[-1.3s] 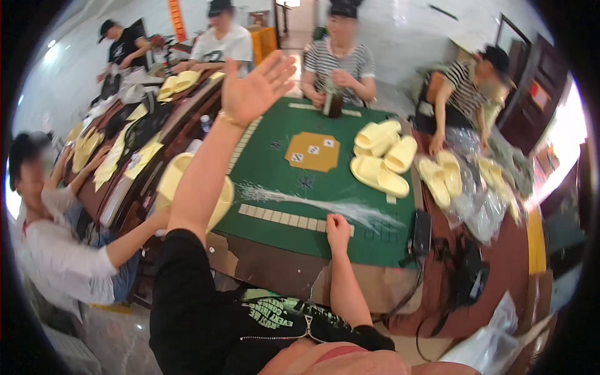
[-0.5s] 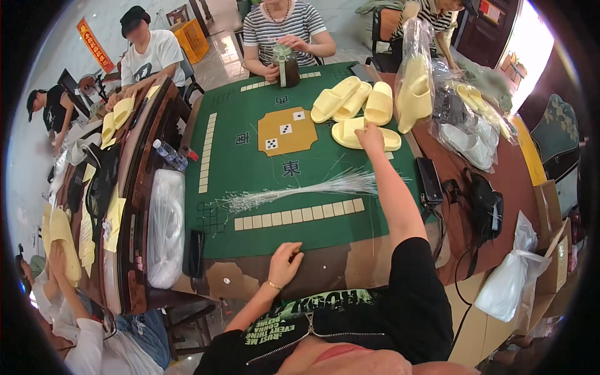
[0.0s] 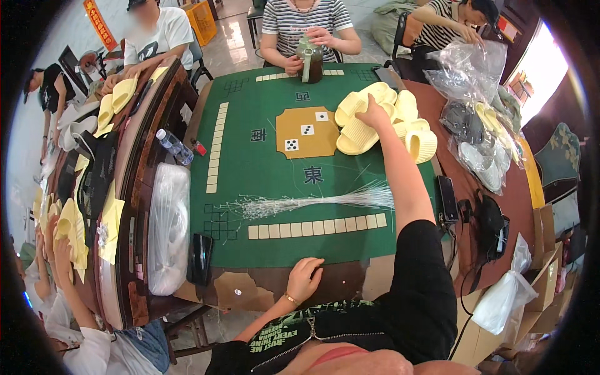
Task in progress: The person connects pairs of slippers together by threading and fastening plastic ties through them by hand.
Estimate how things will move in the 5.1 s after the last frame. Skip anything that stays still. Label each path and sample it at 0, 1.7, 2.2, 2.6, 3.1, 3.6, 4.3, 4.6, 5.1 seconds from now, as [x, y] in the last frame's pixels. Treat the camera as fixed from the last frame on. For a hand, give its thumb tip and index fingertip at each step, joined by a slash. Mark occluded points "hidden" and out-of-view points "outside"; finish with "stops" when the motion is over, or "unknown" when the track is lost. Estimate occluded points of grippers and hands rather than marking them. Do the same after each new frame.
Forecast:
yellow slipper: [354, 105] [323, 263] [320, 268] stops
yellow slipper: [363, 131] [356, 244] [353, 254] stops
left hand: [320, 269]/[321, 260] [328, 217]/[327, 206] [325, 214]/[325, 205] [333, 211]/[329, 204] [332, 216]/[333, 211] [339, 225]/[338, 221] [339, 226]/[337, 223] [333, 222]/[330, 219] [335, 222]/[333, 219]
right hand: [359, 116]/[371, 94] [351, 264]/[355, 242] [340, 268]/[335, 260] [361, 252]/[357, 248] [358, 215]/[357, 208] [352, 217]/[351, 215] [347, 220]/[348, 218] [369, 207]/[368, 208] [362, 211]/[360, 211]

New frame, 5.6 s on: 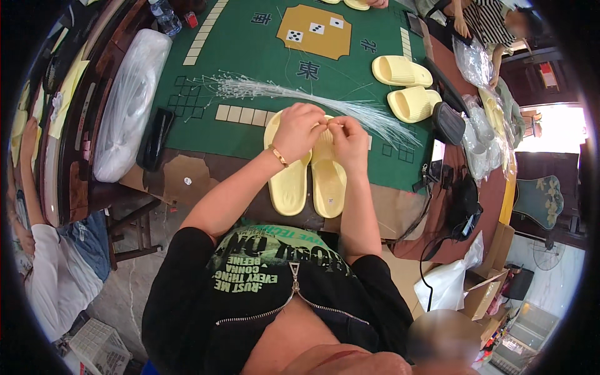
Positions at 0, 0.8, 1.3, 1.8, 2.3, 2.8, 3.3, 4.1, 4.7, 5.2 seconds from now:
yellow slipper: [288, 172] [288, 172] [288, 172] [283, 154] [246, 133] [142, 124] [144, 118] stops
yellow slipper: [328, 171] [328, 171] [328, 171] [327, 159] [286, 163] [181, 124] [177, 127] stops
yellow slipper: [401, 71] [401, 71] [401, 71] [401, 71] [401, 71] [401, 71] [401, 71] [395, 68] [408, 48] [280, 151]
yellow slipper: [413, 104] [413, 104] [413, 104] [413, 104] [413, 104] [413, 104] [413, 104] [396, 93] [389, 77] [333, 159]
left hand: [322, 126]/[320, 122] [318, 123]/[316, 121] [321, 125]/[319, 123] [305, 163]/[296, 159] [272, 142]/[264, 144] [180, 116]/[170, 110] [287, 167]/[284, 157] [287, 166]/[286, 160] [288, 166]/[287, 159] [276, 120]/[266, 98]
right hand: [339, 123]/[338, 123] [350, 125]/[349, 125] [341, 126]/[341, 125] [360, 137]/[354, 141] [350, 140]/[344, 145] [357, 138]/[353, 141] [391, 135]/[388, 136] [407, 79]/[415, 70] [409, 66]/[410, 71] [344, 166]/[338, 144]

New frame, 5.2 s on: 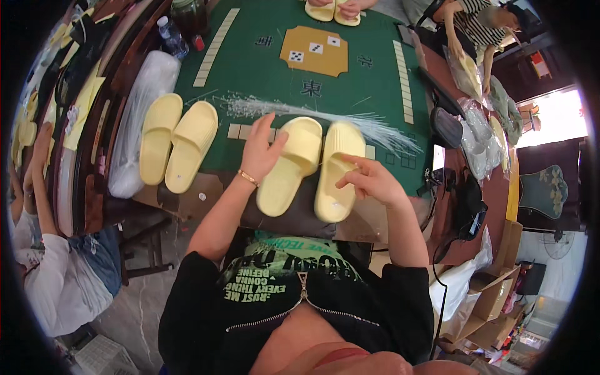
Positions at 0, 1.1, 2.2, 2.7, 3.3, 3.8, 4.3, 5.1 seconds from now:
yellow slipper: [290, 167] [284, 188] stops
yellow slipper: [339, 171] [333, 182] stops
left hand: [284, 137]/[274, 118] [312, 138]/[312, 135] [324, 136]/[322, 136] [331, 137]/[328, 137] [318, 140]/[316, 140] [317, 139]/[315, 137] [314, 141]/[312, 139] [311, 139]/[310, 139]
right hand: [350, 176]/[343, 156] [349, 180]/[353, 157] [344, 128]/[344, 128] [343, 133]/[343, 134] [334, 137]/[335, 137] [347, 133]/[346, 133] [366, 134]/[365, 134] [361, 135]/[362, 142]

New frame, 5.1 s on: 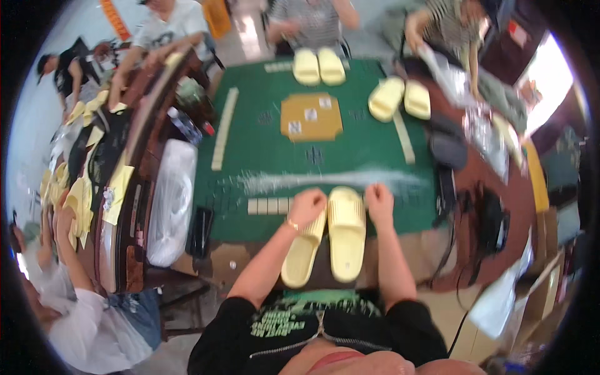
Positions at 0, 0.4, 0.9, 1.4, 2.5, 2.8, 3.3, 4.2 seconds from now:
yellow slipper: [303, 248] [303, 248] [303, 248] [303, 248] [303, 248] [303, 248] [303, 248] [306, 231]
left hand: [325, 201]/[324, 200] [334, 200]/[331, 198] [331, 199]/[330, 198] [329, 198]/[328, 196] [310, 190]/[311, 191] [311, 192]/[311, 193] [319, 198]/[319, 195] [336, 238]/[320, 234]
right hand: [369, 187]/[372, 193] [343, 194]/[344, 194] [349, 188]/[349, 188] [340, 189]/[342, 189] [343, 181]/[342, 181] [337, 184]/[336, 185] [351, 185]/[349, 186] [374, 176]/[373, 179]

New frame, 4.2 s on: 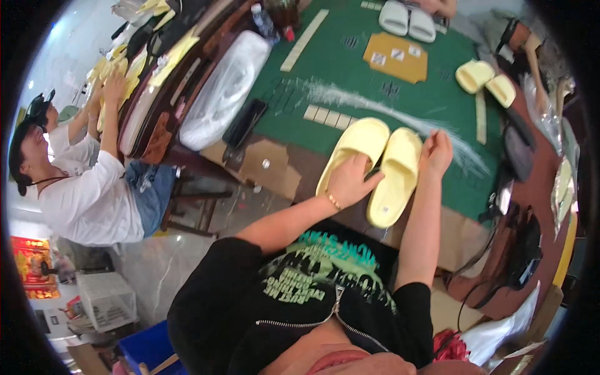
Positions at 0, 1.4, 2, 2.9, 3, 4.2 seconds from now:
yellow slipper: [352, 156] [240, 112] stops
yellow slipper: [395, 177] [272, 126] stops
black slipper: [528, 133] [528, 133] [528, 133] [474, 130] [451, 137] [371, 136]
black slipper: [517, 152] [517, 152] [517, 154] [517, 175] [495, 189] [415, 201]
left hand: [381, 174]/[366, 165] [359, 201]/[370, 160] outside [286, 366]/[285, 340] [287, 364]/[282, 345] [399, 205]/[407, 188]
right hand: [439, 131]/[437, 133] [443, 126]/[441, 124] [508, 149]/[498, 143] [462, 174]/[479, 155] [456, 176]/[472, 158] [434, 184]/[455, 177]

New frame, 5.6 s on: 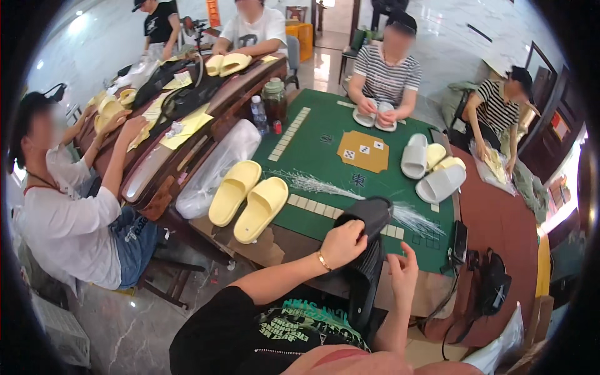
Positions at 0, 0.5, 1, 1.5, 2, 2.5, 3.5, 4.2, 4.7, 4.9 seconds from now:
black slipper: [364, 219] [342, 220] [337, 239] [337, 251] stops
black slipper: [366, 279] [370, 272] [374, 258] [364, 256] [368, 260] stops
left hand: [365, 236]/[359, 232] [343, 234]/[339, 229] [350, 243]/[344, 242] [360, 213]/[355, 208] [369, 201]/[367, 201] [373, 219]/[373, 217] [371, 220]/[370, 217] [367, 214]/[367, 212] [367, 213]/[366, 211] [369, 218]/[369, 215]
right hand: [387, 260]/[400, 245] [386, 261]/[405, 250] [387, 259]/[401, 245] [377, 257]/[390, 241] [388, 231]/[395, 222] [382, 215]/[381, 215] [385, 218]/[386, 219] [403, 214]/[403, 215] [403, 214]/[403, 216] [382, 216]/[383, 216]

